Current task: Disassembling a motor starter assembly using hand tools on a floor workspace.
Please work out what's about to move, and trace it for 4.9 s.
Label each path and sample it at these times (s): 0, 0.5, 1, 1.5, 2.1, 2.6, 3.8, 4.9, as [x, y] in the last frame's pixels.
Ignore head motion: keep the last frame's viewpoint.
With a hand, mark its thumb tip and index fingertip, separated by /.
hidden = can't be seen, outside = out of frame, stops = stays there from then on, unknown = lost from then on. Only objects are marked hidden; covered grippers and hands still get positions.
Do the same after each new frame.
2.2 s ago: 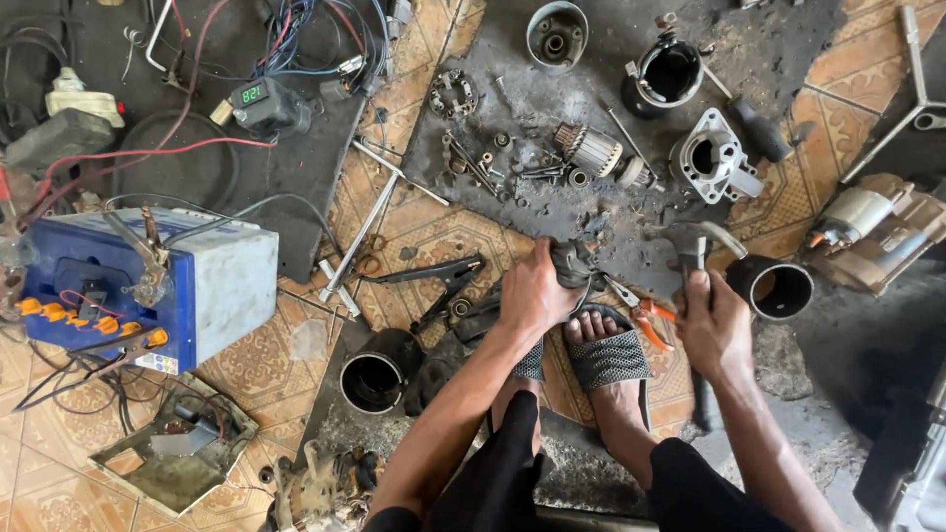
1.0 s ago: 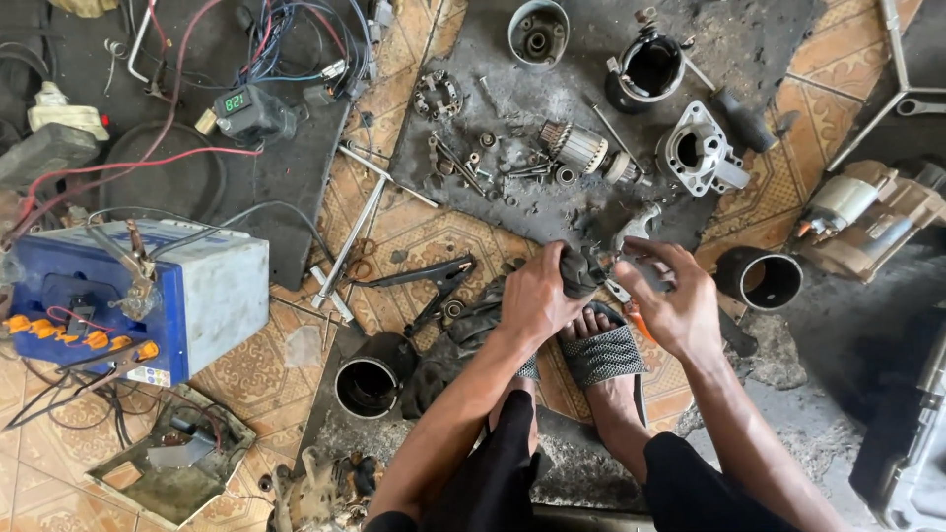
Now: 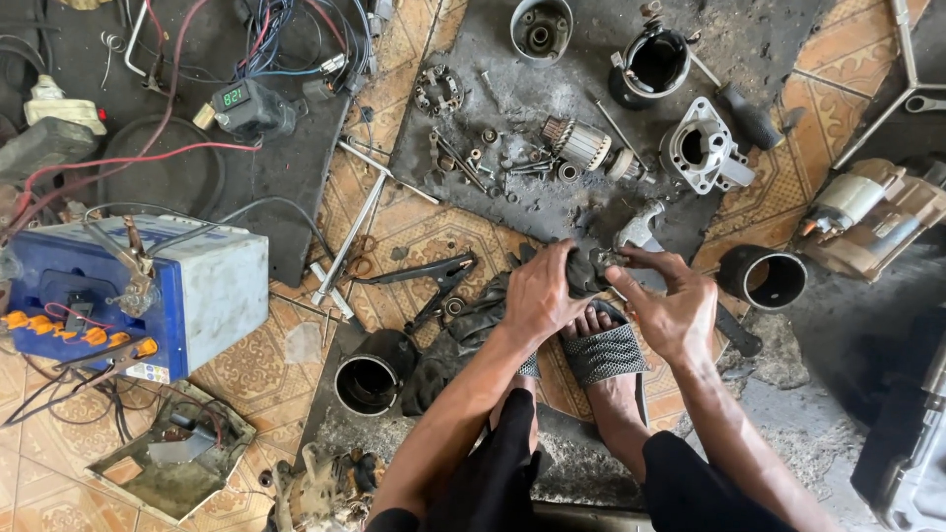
orange-handled pliers: [637, 305] [637, 305] [637, 305] [637, 305] [637, 305] [650, 325] [680, 268] [681, 265]
cylindrical solenoid body: [584, 269] [585, 272] [584, 291] [580, 288] [555, 278] [566, 278] [572, 288] [589, 304]
solenoid cap with copper terminals: [606, 262] [607, 268] [595, 295] [590, 288] [562, 267] [574, 263] [585, 271] [604, 291]
left hand: [592, 280]/[574, 245] [591, 271]/[579, 247] [621, 298]/[585, 260] [628, 301]/[590, 257] [594, 298]/[570, 253] [601, 300]/[576, 252] [594, 328]/[592, 269] [604, 352]/[613, 294]
right hand: [603, 273]/[620, 255] [606, 282]/[629, 259] [587, 331]/[642, 263] [599, 334]/[633, 289] [650, 332]/[654, 319] [654, 333]/[654, 321] [817, 236]/[767, 270] [762, 260]/[742, 263]

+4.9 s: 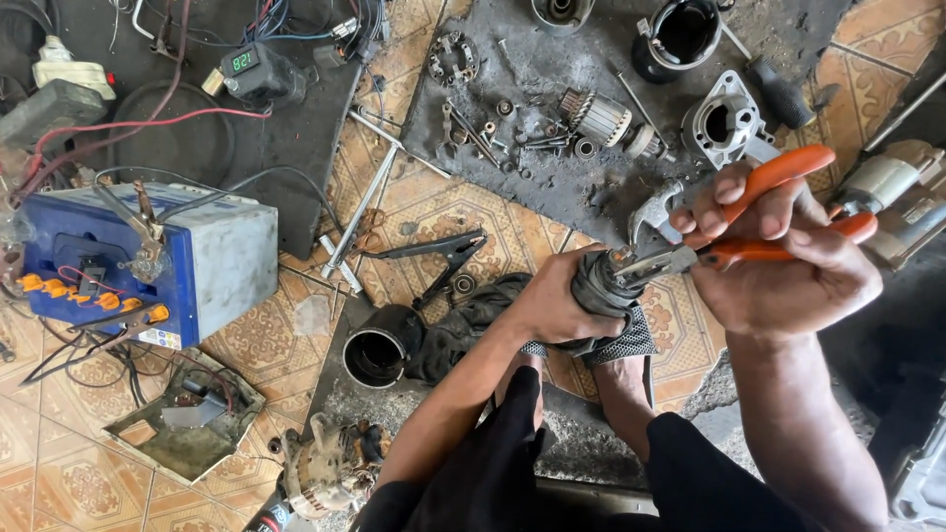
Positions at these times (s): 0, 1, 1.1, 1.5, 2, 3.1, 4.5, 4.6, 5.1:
orange-handled pliers: [732, 236] [736, 228] [738, 228] [748, 235] [759, 230] [838, 219] [900, 274] [893, 282] [797, 364]
cylindrical solenoid body: [603, 284] [608, 290] [609, 291] [611, 295] [623, 298] [613, 290] [613, 322] stops
solenoid cap with copper terminals: [619, 270] [629, 280] [630, 281] [635, 285] [647, 291] [634, 282] [640, 332] stops
left hand: [617, 334]/[629, 273] [617, 340]/[630, 277] [617, 341]/[628, 284] [621, 346]/[627, 286] [629, 343]/[635, 283] [623, 340]/[628, 278] [620, 364]/[636, 292] [621, 366]/[634, 295] [621, 344]/[624, 264]
right hand: [798, 238]/[776, 241] [834, 169]/[775, 147] [831, 169]/[767, 147] [847, 180]/[766, 223] [819, 156]/[747, 211] outside/[870, 176] outside/[888, 274] outside/[894, 274] outside/[830, 505]

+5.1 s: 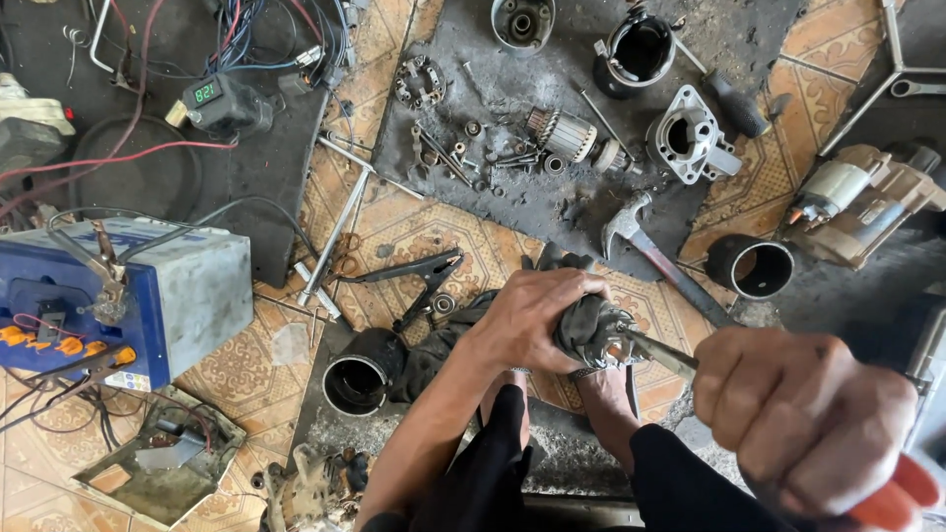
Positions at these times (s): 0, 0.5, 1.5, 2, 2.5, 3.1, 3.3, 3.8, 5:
orange-handled pliers: [739, 392] [705, 391] [769, 398] [781, 366] [782, 356] [788, 357] [784, 354] [778, 343] [775, 337]
cylindrical solenoid body: [591, 328] [596, 334] [605, 341] [608, 335] [609, 334] [611, 334] [612, 332] [612, 326] [612, 322]
solenoid cap with copper terminals: [616, 338] [620, 344] [634, 353] [637, 345] [640, 342] [644, 343] [644, 341] [645, 332] [646, 327]
left hand: [600, 353]/[596, 275] [611, 357]/[615, 297] [593, 375]/[623, 302] [606, 367]/[619, 298] [615, 366]/[620, 294] [619, 363]/[619, 299] [619, 359]/[616, 296] [625, 350]/[616, 289] [632, 338]/[618, 283]
right hand: [911, 495]/[798, 510] outside [917, 488]/[874, 449] [907, 467]/[876, 352] [911, 443]/outside [909, 439]/outside [919, 435]/[944, 373] [931, 422]/outside [939, 408]/[942, 342]

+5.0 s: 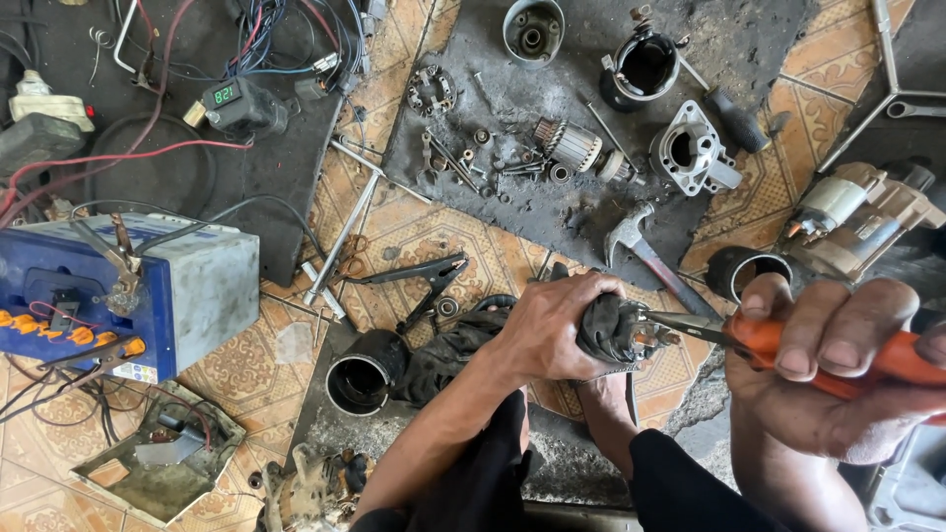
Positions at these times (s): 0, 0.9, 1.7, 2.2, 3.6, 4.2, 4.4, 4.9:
orange-handled pliers: [772, 343] [759, 354] [741, 363] [752, 378] [840, 380] [808, 279] [693, 218] [644, 248]
cylindrical solenoid body: [610, 328] [610, 330] [612, 335] [609, 347] [597, 349] [584, 314] [567, 290] [537, 248]
solenoid cap with copper terminals: [645, 334] [644, 336] [643, 342] [638, 354] [627, 362] [607, 312] [587, 276] [554, 234]
dark greasy rag: [446, 355] [446, 351] [448, 356] [453, 356] [447, 357] [447, 354] [447, 354] [465, 341]
left hand: [630, 345]/[618, 289] [627, 352]/[618, 292] [634, 357]/[621, 294] [632, 384]/[627, 304] [617, 370]/[610, 308] [613, 353]/[600, 281] [589, 323]/[576, 272] [552, 268]/[532, 247]
right hand: [928, 415]/[932, 350] outside/[914, 381] [889, 476]/[890, 477] [891, 526]/[848, 488] [919, 465]/[932, 412] [891, 237]/[867, 221] [665, 193]/[690, 195] [647, 282]/[667, 256]

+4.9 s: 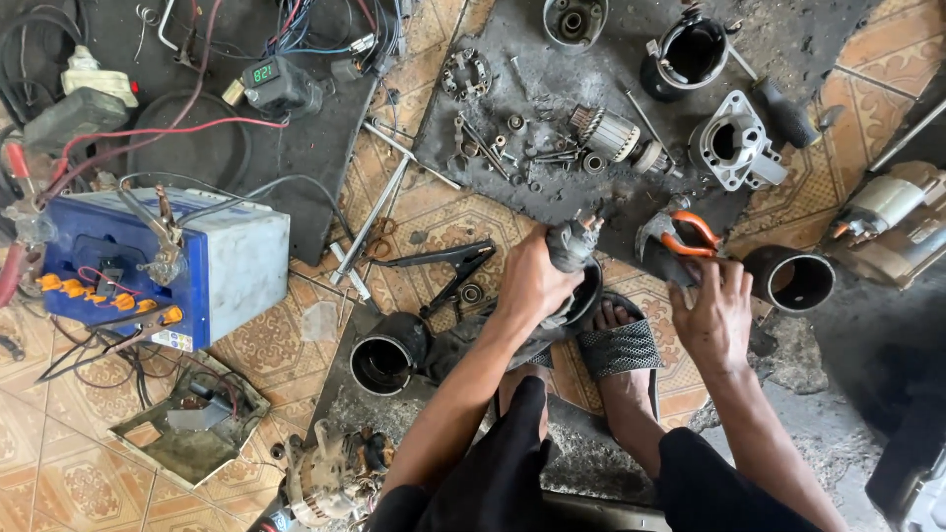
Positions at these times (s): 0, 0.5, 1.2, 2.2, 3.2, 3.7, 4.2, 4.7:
claw hammer: [687, 273] [679, 277] [694, 271] [697, 280] [666, 291] [694, 260] [686, 293] [708, 256]
dark greasy rag: [488, 334] [514, 328] [508, 328] [521, 330] [527, 325] [510, 332] stops
left hand: [580, 266]/[560, 244] [566, 254]/[549, 224] [566, 267]/[549, 226] [572, 258]/[540, 209] [552, 247]/[534, 212] [567, 253]/[559, 211] [568, 253]/[566, 217] [573, 264]/[561, 224]
right hand: [676, 287]/[698, 261] [698, 292]/[691, 281] [704, 273]/[687, 282] [700, 279]/[675, 293] [660, 294]/[644, 293] [675, 265]/[676, 264] [678, 286]/[681, 264] [696, 262]/[706, 245]

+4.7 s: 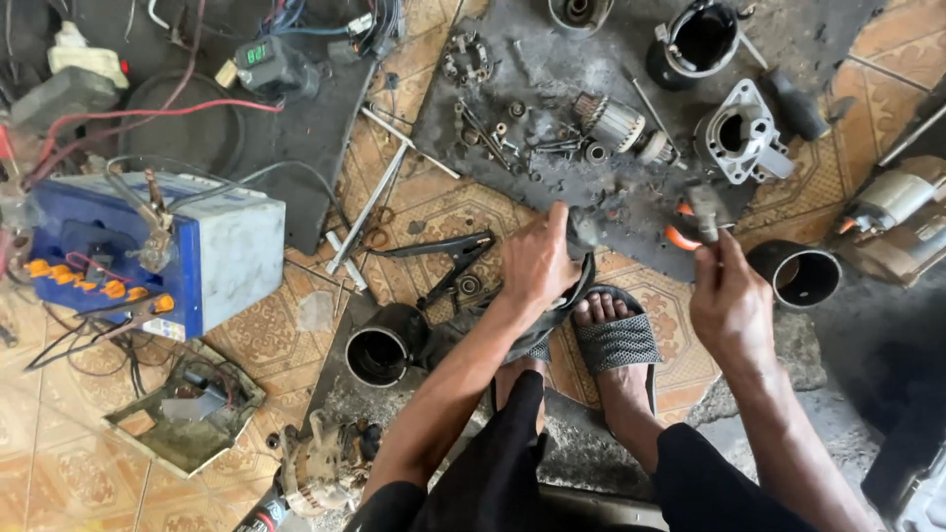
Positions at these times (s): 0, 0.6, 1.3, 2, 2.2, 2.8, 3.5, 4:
claw hammer: [715, 251] [688, 269] stops
cylindrical solenoid body: [576, 232] [598, 256] [607, 257] [551, 234] [550, 235] [576, 236] [573, 219] [573, 219]
solenoid cap with copper terminals: [591, 229] [632, 249] [652, 253] [624, 199] stops
dark greasy rag: [506, 325] [478, 325] [477, 327] [498, 329] [497, 330] [484, 326] [459, 299] [412, 279]
small round metal insert: hidden hidden hidden [556, 228] [555, 229] [582, 231] [578, 216] [578, 216]
left hand: [572, 255]/[560, 214] [604, 260]/[582, 243] [606, 254]/[589, 243] [572, 255]/[543, 215] [569, 255]/[539, 214] [587, 271]/[572, 218] [437, 279]/[406, 251] [572, 251]/[547, 198]
right hand: [699, 254]/[709, 236] [628, 259]/[644, 238] [629, 266]/[654, 246] [614, 213]/[640, 187] [621, 216]/[640, 180] [562, 264]/[594, 233] [560, 243]/[594, 204] [571, 241]/[601, 196]

